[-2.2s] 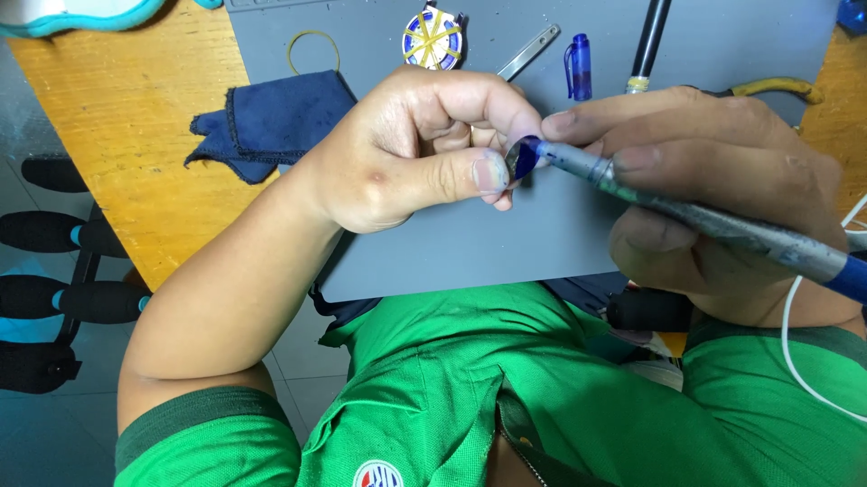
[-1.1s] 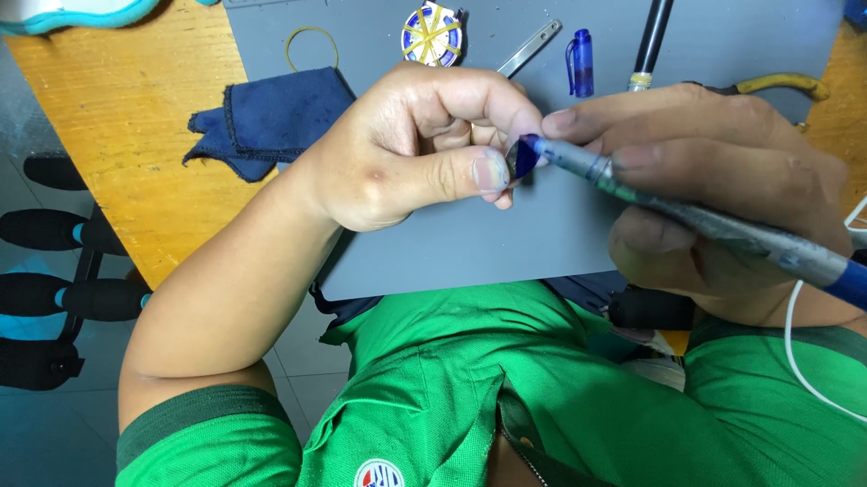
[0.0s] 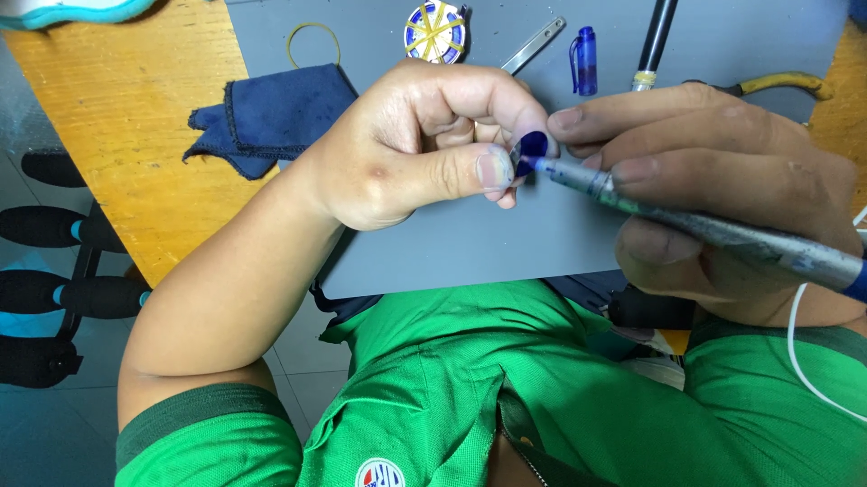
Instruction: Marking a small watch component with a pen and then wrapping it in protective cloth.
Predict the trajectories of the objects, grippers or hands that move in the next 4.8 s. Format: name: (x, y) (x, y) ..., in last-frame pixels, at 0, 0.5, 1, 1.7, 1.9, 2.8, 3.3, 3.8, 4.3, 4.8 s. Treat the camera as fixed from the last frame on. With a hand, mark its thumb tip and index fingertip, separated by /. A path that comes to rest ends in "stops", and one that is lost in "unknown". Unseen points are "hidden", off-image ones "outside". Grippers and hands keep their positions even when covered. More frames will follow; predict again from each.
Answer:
blue marker pen with silver barrel: (704, 226) (711, 225) (708, 230) (704, 240) (701, 241) (705, 235) (708, 231) (703, 237) (651, 148) (630, 151)
small blue-inked watch disc: (530, 152) (530, 154) (528, 153) (530, 154) (529, 154) (532, 154) (531, 154) (532, 153) (527, 165) (548, 165)
left hand: (503, 174)/(540, 153) (504, 175)/(540, 148) (505, 173)/(537, 148) (506, 178)/(536, 154) (505, 178)/(536, 156) (510, 173)/(541, 156) (508, 177)/(542, 149) (508, 173)/(542, 148) (503, 174)/(535, 169) (514, 183)/(560, 140)
right hand: (631, 225)/(622, 180) (630, 222)/(629, 166) (628, 234)/(623, 180) (627, 254)/(616, 195) (626, 254)/(617, 194) (639, 241)/(635, 186) (642, 215)/(632, 178) (636, 229)/(627, 191) (574, 224)/(622, 179) (542, 185)/(594, 155)

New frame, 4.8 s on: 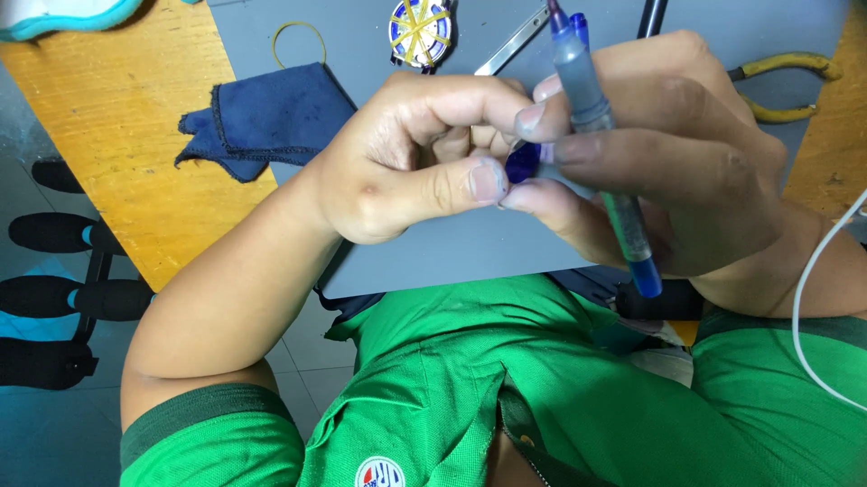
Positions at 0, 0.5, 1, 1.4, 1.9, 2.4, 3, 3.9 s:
blue marker pen with silver barrel: (603, 146) (706, 228) (671, 233) (694, 214) (685, 219) (696, 214) (684, 232) (818, 153)
small blue-inked watch disc: (522, 162) (516, 115) (510, 113) (512, 115) (507, 118) (509, 116) (509, 118) (501, 105)
left hand: (488, 182)/(536, 136) (492, 140)/(546, 99) (491, 140)/(534, 103) (497, 140)/(534, 98) (493, 144)/(531, 104) (496, 144)/(532, 101) (494, 145)/(532, 102) (482, 137)/(531, 99)
right hand: (517, 183)/(565, 152) (630, 222)/(639, 158) (587, 223)/(602, 169) (608, 185)/(626, 146) (602, 203)/(614, 158) (606, 199)/(629, 149) (590, 210)/(609, 161) (744, 119)/(797, 64)

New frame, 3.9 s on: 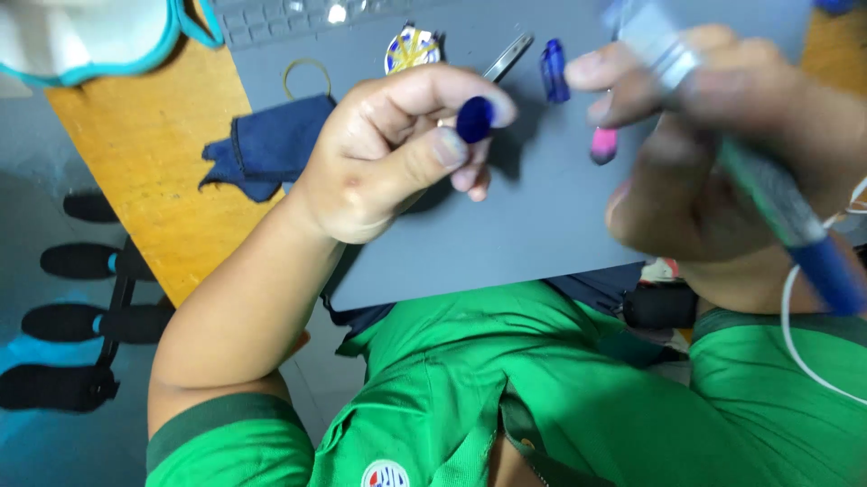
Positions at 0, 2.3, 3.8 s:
blue marker pen with silver barrel: (725, 142) hidden (596, 189)
translucent blue pen cap: (554, 72) (554, 72) (435, 124)
small blue-inked watch disc: (474, 119) outside hidden
left hand: (457, 146)/(503, 113) (304, 22)/outside (355, 42)/(341, 23)

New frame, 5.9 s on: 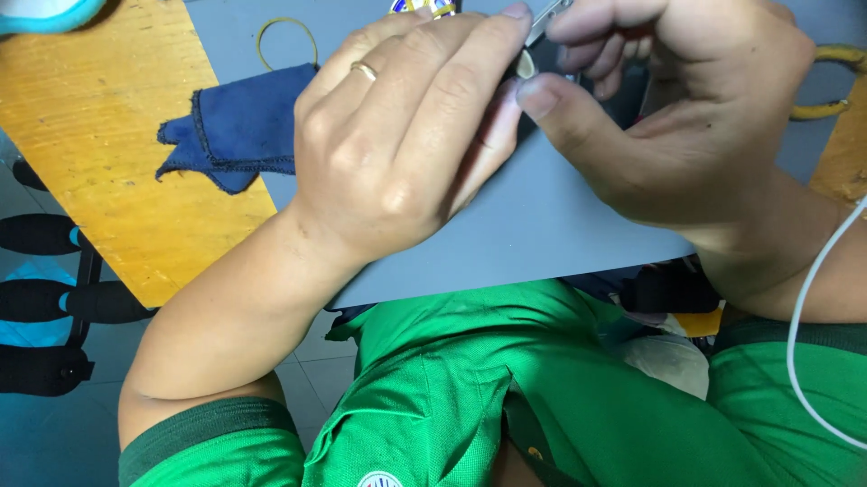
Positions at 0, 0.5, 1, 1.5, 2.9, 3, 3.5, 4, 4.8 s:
small blue-inked watch disc: (524, 64) (529, 53) (534, 44) (570, 54) (596, 45) (589, 53) (568, 67) (573, 72) (561, 87)
watch case wrapped in yellow rubber bands: (423, 5) (433, 33) (441, 42) (485, 30) (482, 38) (499, 59) (494, 74) (496, 50) (518, 81)
left hand: (521, 83)/(511, 21) (395, 19)/(350, 20) (439, 67)/(434, 20) (466, 37)/outside (469, 69)/outside (464, 83)/(489, 22) (477, 78)/outside (500, 108)/outside (512, 100)/(519, 23)
right hand: (524, 73)/(565, 37) (613, 5)/outside (554, 36)/(562, 44) (596, 42)/(603, 36) (631, 33)/(616, 48) (615, 41)/(616, 47) (591, 47)/(589, 66) (602, 57)/(591, 82) (582, 67)/(588, 100)

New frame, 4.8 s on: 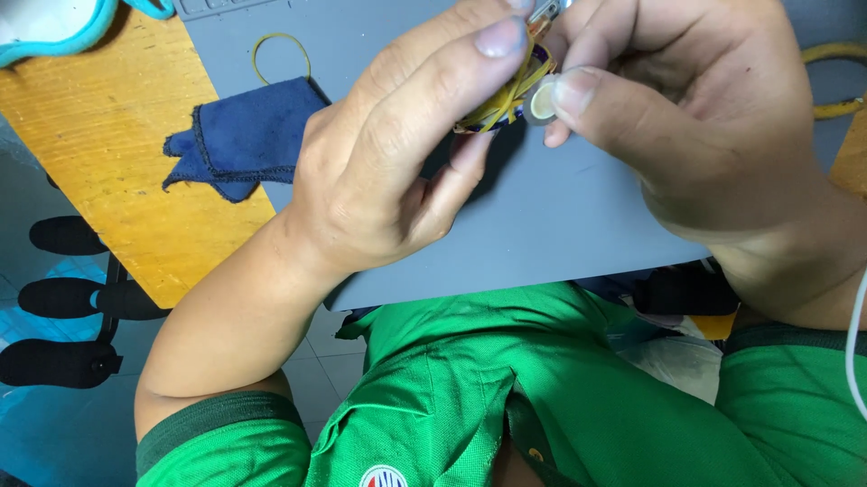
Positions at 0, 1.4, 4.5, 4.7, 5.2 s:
small blue-inked watch disc: (546, 99) (529, 81) hidden hidden (429, 79)
watch case wrapped in yellow rubber bands: (507, 92) (494, 97) (500, 49) (483, 45) hidden
left hand: (492, 116)/(490, 45) (488, 111)/(511, 49) (422, 59)/(506, 9) (448, 76)/(492, 27) unknown
right hand: (566, 80)/(574, 111) (542, 52)/(564, 60) (538, 72)/(573, 14) (533, 74)/(565, 19) (432, 98)/(431, 53)

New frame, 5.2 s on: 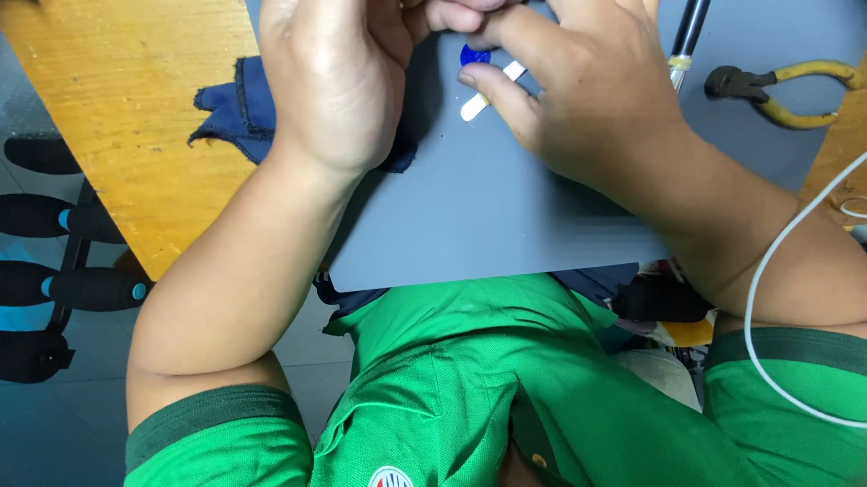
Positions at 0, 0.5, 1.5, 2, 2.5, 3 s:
small blue-inked watch disc: (475, 55) (503, 43) (563, 30) (551, 30) (553, 46) (557, 56)
watch case wrapped in yellow rubber bands: hidden hidden (557, 10) (542, 21) (548, 26) (550, 31)
right hand: (473, 75)/(483, 29) (500, 44)/(522, 31) (559, 48)/(575, 5) (545, 52)/(559, 11) (542, 72)/(565, 22) (545, 80)/(561, 28)

